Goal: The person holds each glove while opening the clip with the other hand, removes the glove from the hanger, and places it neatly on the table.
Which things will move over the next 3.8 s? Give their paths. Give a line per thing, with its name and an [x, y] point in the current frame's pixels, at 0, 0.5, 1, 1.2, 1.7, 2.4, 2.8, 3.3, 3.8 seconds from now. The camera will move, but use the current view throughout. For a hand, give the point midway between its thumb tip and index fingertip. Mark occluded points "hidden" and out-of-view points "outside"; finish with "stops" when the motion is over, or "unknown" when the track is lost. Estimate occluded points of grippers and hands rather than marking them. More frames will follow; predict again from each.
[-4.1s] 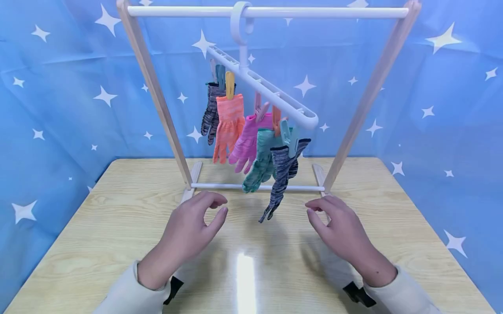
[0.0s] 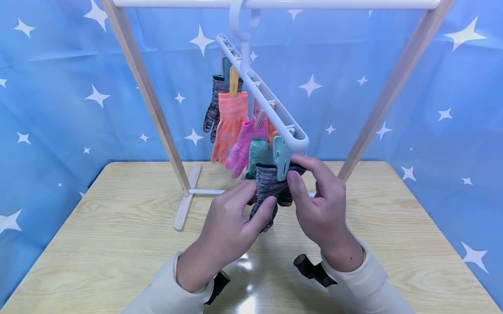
black and grey striped glove: [271, 189] [270, 190] [273, 191] [274, 193] [279, 198] [282, 202] [279, 202] stops
teal clip: [281, 158] [281, 158] [281, 158] [281, 158] [282, 164] [284, 169] stops
left hand: [277, 199] [270, 206] [280, 198] [281, 199] [285, 205] [290, 209] [287, 212] [289, 209] [282, 201]
right hand: [296, 164] [294, 166] [295, 164] [296, 163] [298, 163] [293, 157] [282, 153] stops

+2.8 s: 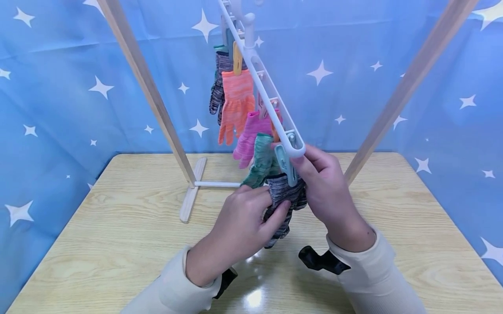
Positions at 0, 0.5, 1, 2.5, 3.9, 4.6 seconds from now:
white clip hanger: [257, 69] [259, 70] [259, 70] [260, 71] [265, 74] [282, 73]
teal clip: [287, 165] [289, 165] [287, 164] [294, 161] [311, 158] [334, 139]
left hand: [292, 207] [295, 204] [288, 197] [284, 200] stops
right hand: [288, 146] [288, 149] [288, 149] [298, 140] [312, 141] [312, 141]

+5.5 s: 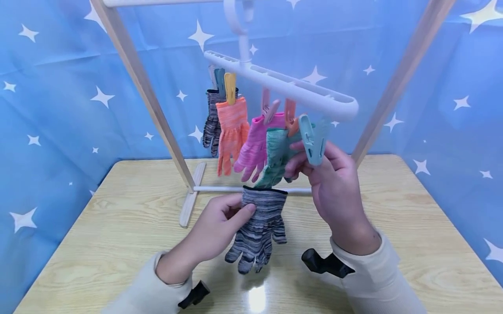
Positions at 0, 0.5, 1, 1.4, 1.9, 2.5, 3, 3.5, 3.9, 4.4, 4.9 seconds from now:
black and grey striped glove: [259, 227] [239, 232] [229, 225] [222, 227] [220, 230] [217, 230] [216, 227] [215, 228] [218, 228] stops
left hand: [254, 215] [242, 211] [233, 203] [224, 207] [222, 200] [220, 200] [220, 199] [220, 202] [226, 212] stops
right hand: [307, 148] [307, 149] [303, 152] [305, 153] [304, 154] [303, 155] [301, 156] [299, 158] [298, 157] [303, 157] [303, 156]

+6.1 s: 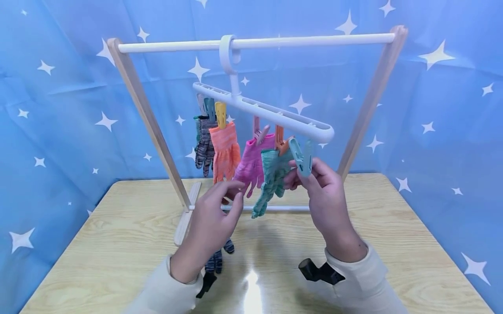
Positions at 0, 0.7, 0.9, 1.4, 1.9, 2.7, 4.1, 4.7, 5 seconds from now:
green glove: [273, 178] [271, 174] [272, 173] [273, 175] [267, 184] [267, 190] [266, 194] stops
white clip hanger: [256, 109] [256, 109] [256, 109] [256, 109] [252, 111] [250, 111] stops
orange clip: [281, 141] [281, 141] [281, 141] [281, 141] [281, 141] [268, 147] [263, 151] stops
left hand: [250, 190] [272, 169] [274, 169] [278, 170] [274, 176] [276, 181] [274, 177] stops
right hand: [301, 166] [304, 159] [306, 154] [300, 157] [306, 154] [291, 134] [277, 143] [272, 141] [271, 143]

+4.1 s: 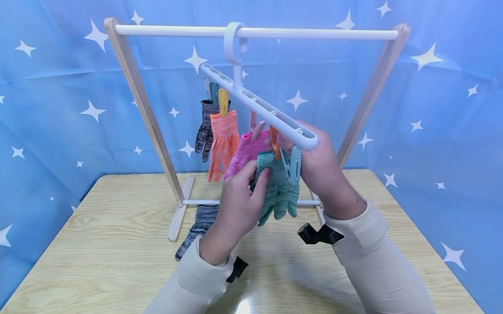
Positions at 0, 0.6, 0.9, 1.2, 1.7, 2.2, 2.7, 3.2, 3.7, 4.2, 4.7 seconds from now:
green glove: [278, 186] [278, 185] [277, 186] [277, 186] [277, 188] [275, 192] [275, 193] [279, 195] [282, 196] [282, 196] [267, 203]
white clip hanger: [255, 104] [254, 104] [254, 104] [255, 103] [255, 104] [254, 103] [254, 100] [256, 101] [264, 92] stops
orange clip: [276, 142] [274, 143] [274, 143] [275, 143] [275, 142] [274, 142] [275, 138] [286, 140] [302, 118] stops
left hand: [277, 170] [276, 171] [275, 171] [276, 172] [275, 173] [274, 179] [272, 183] [275, 186] [278, 188] [274, 189] [264, 191]
right hand: [283, 136] [278, 134] [278, 136] [281, 131] [281, 127] [280, 128] [285, 121] [293, 127] [317, 148] [350, 171] [339, 174]

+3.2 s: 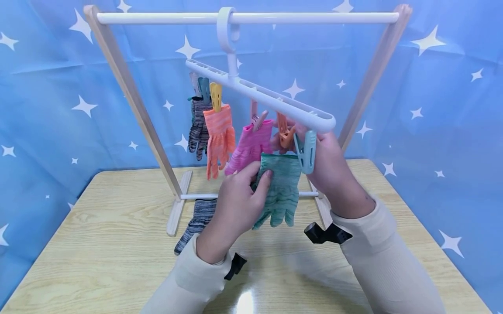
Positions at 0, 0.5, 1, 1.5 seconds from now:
green glove: [279, 188] [282, 190] [281, 189] [267, 196]
white clip hanger: [254, 92] [261, 82] stops
orange clip: [285, 133] [302, 109] stops
left hand: [274, 179] [277, 181] [273, 182] [263, 185]
right hand: [292, 119] [316, 140] [350, 162] [339, 165]

